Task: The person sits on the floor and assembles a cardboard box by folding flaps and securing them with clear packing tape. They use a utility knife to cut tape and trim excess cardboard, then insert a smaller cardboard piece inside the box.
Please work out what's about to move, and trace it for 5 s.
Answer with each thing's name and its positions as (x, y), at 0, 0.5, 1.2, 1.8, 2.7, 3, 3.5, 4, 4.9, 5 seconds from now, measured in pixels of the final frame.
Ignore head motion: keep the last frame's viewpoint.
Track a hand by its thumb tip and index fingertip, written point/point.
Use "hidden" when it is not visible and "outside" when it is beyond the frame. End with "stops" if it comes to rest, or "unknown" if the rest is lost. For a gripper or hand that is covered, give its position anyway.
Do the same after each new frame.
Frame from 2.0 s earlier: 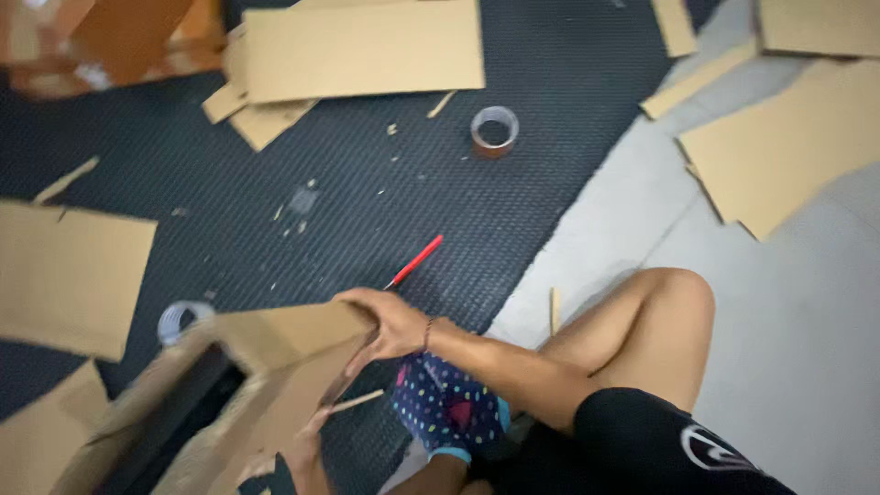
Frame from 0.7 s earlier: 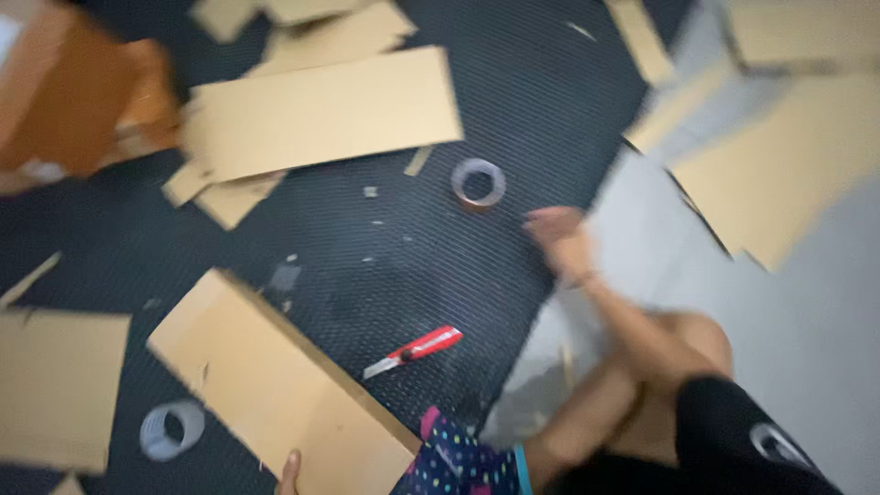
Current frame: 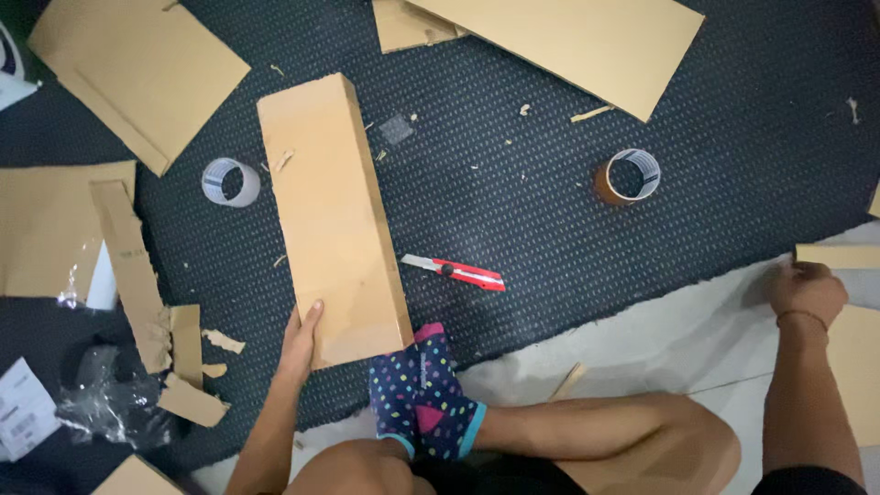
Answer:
long cardboard box: (333, 223) (331, 208) (342, 206) (332, 236) (253, 213) (114, 259) (96, 288) (252, 277) (243, 291) (241, 286)
long narrow cardboard strip: (842, 256) (820, 268) (782, 290) (642, 374) (387, 173) (348, 36) outside (387, 223) (358, 274) (353, 250)
left hand: (319, 305)/(317, 294) (319, 295)/(319, 290) (331, 285)/(332, 279) (242, 234)/(297, 234) (168, 226)/(277, 257) (164, 341)/outside (191, 336)/(63, 253) (225, 379)/(80, 287) (264, 393)/(98, 317) (271, 381)/(97, 310)
right hand: (788, 256)/(801, 261) (719, 222)/(751, 214) (707, 346)/(698, 328) (616, 416)/(601, 375) (244, 320)/(73, 158) (250, 277)/(141, 109) outside (464, 315)/(386, 212) (396, 352)/(329, 253) (383, 329)/(312, 232)

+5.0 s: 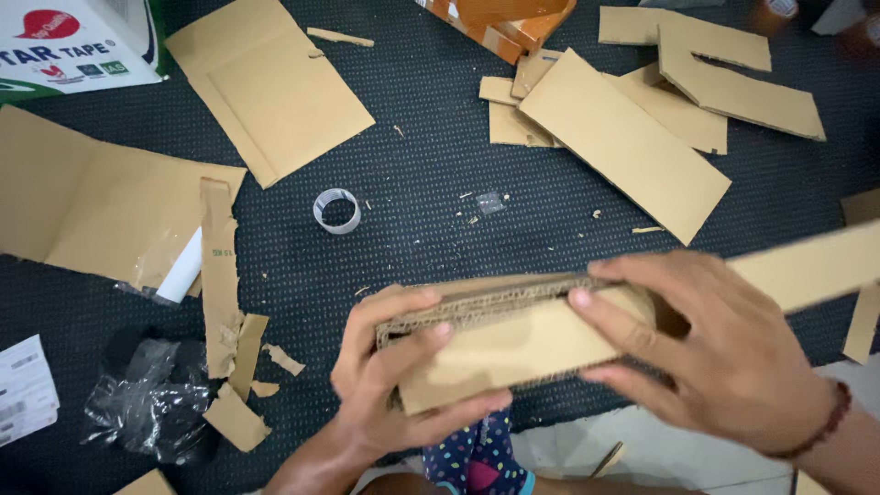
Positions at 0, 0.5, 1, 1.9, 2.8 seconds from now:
long cardboard box: (502, 323) (498, 278) (462, 257) (481, 299) (437, 216)
long narrow cardboard strip: (619, 316) (608, 246) (673, 146) (691, 144) (530, 77)
left hand: (509, 403)/(440, 320) (501, 319)/(420, 260) (460, 222)/(385, 169) (466, 218)/(481, 142) (416, 137)/(421, 70)
right hand: (589, 378)/(570, 295) (571, 308)/(543, 236) (518, 232)/(505, 153) (496, 238)/(519, 126) outside

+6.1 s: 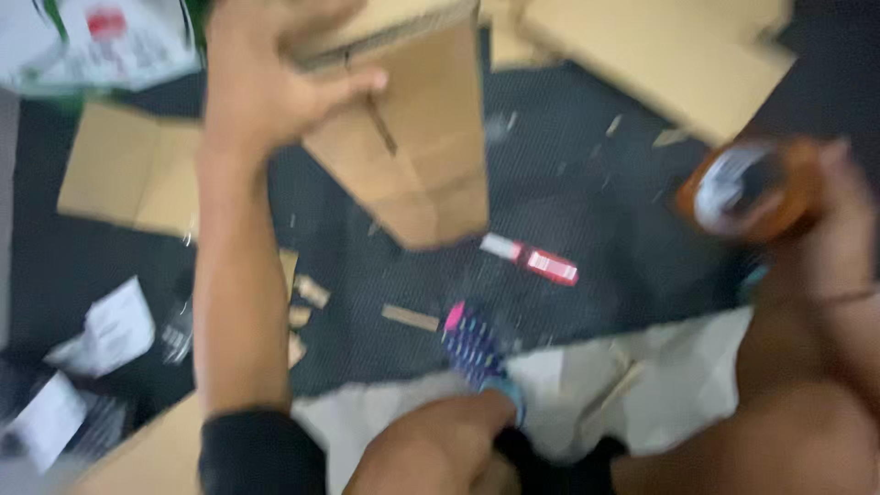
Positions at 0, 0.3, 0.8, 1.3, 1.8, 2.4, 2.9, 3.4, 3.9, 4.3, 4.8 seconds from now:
long cardboard box: (408, 131) (401, 144) (411, 124) (416, 92) (425, 193) (416, 169) stops
long narrow cardboard strip: (392, 16) (504, 92) (625, 174) stops
full brown packing tape roll: (753, 190) (771, 191) (584, 146) (654, 200) (594, 248) (529, 265) (496, 288) (503, 261) (479, 305) (489, 285) (527, 313)
left hand: (385, 88)/(344, 6) (370, 114)/(265, 37) (405, 173)/(336, 118) (406, 168)/(362, 128) (403, 167)/(400, 178) (485, 233)/(500, 219) (504, 324)/(486, 295) (464, 225)/(464, 261) (419, 258)/(422, 308) (451, 241)/(442, 282) (500, 341)/(486, 281)
right hand: (827, 164)/(760, 164) (856, 163)/(776, 174) (684, 136)/(604, 152) (704, 182)/(667, 170) (625, 232)/(605, 230) (563, 258)/(546, 263) (528, 320)/(498, 268) (522, 320)/(563, 212) (483, 374)/(534, 293) (492, 331)/(537, 227) (593, 338)/(536, 249)

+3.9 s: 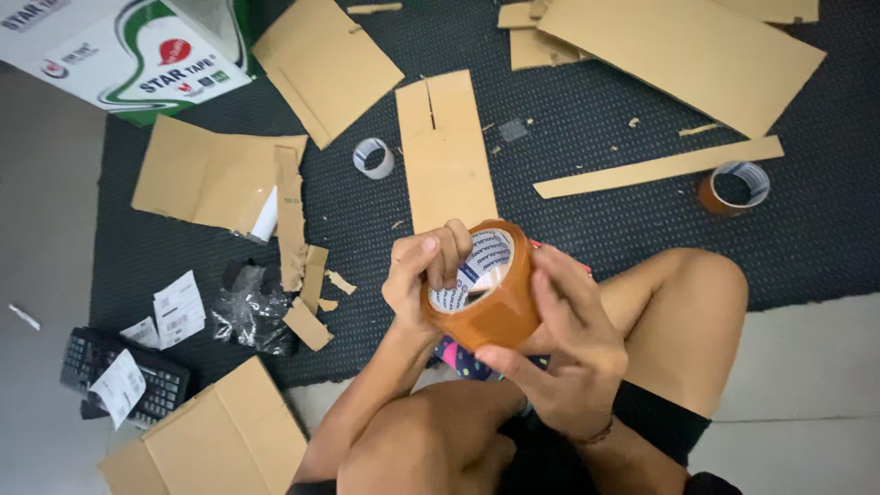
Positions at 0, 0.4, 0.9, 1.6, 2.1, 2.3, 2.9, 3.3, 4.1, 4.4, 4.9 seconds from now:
full brown packing tape roll: (481, 285) (495, 269) (521, 291) (566, 302) (547, 300) (513, 310) hidden hidden (508, 277) (505, 272) (501, 266)
left hand: (427, 240)/(432, 289) (461, 227)/(452, 266) (494, 315)/(484, 260) (509, 326)/(520, 273) (544, 342)/(523, 290) (500, 281)/(508, 255) (550, 313)/(525, 240) (513, 248)/(523, 173) (529, 221)/(529, 169) unknown
right hand: (483, 349)/(530, 272) (496, 312)/(540, 213) (578, 311)/(537, 233) (666, 273)/(590, 246) (618, 268)/(539, 229) (579, 286)/(544, 241) (566, 283)/(554, 280) (573, 224)/(559, 245) (551, 221)/(529, 229) (460, 216)/(453, 222) (383, 237)/(383, 236)

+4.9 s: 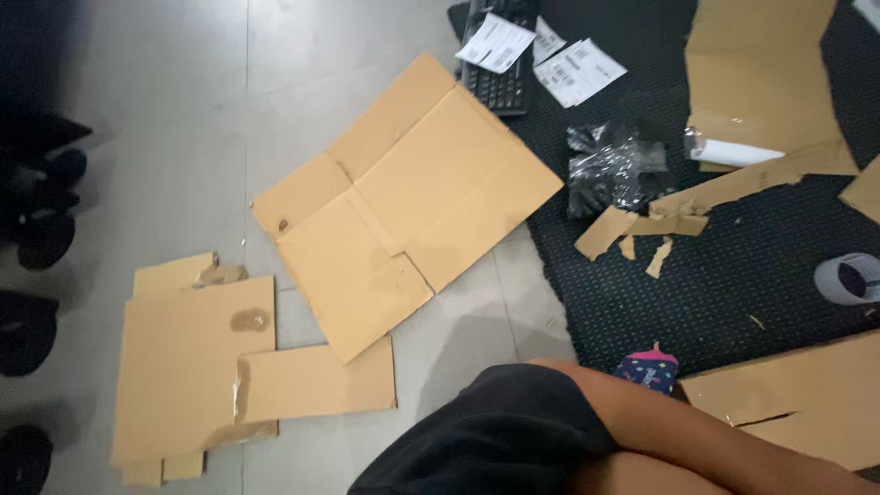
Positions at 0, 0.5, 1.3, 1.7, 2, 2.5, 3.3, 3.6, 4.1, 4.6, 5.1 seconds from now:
right hand: (791, 410)/(775, 392) (827, 485)/(822, 465) outside outside outside outside outside outside outside outside outside

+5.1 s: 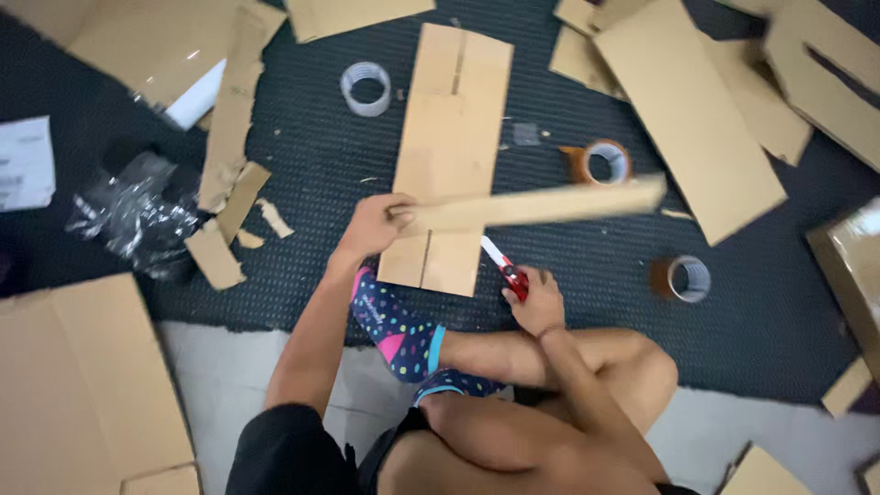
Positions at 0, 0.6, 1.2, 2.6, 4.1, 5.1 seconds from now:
long narrow cardboard strip: (529, 206) (494, 275) (492, 271) (596, 280) (600, 260) (598, 259)
red utility knife: (510, 272) (531, 337) (491, 267) (608, 331) (575, 284) (573, 280)
left hand: (410, 218)/(413, 202) (401, 265)/(403, 252) (395, 264)/(385, 248) (557, 267)/(551, 259) (545, 265)/(553, 253) (544, 270)/(554, 255)
right hand: (507, 293)/(521, 271) (551, 353)/(545, 331) (479, 276)/(491, 263) (602, 327)/(614, 322) (563, 294)/(577, 284) (560, 290)/(576, 288)

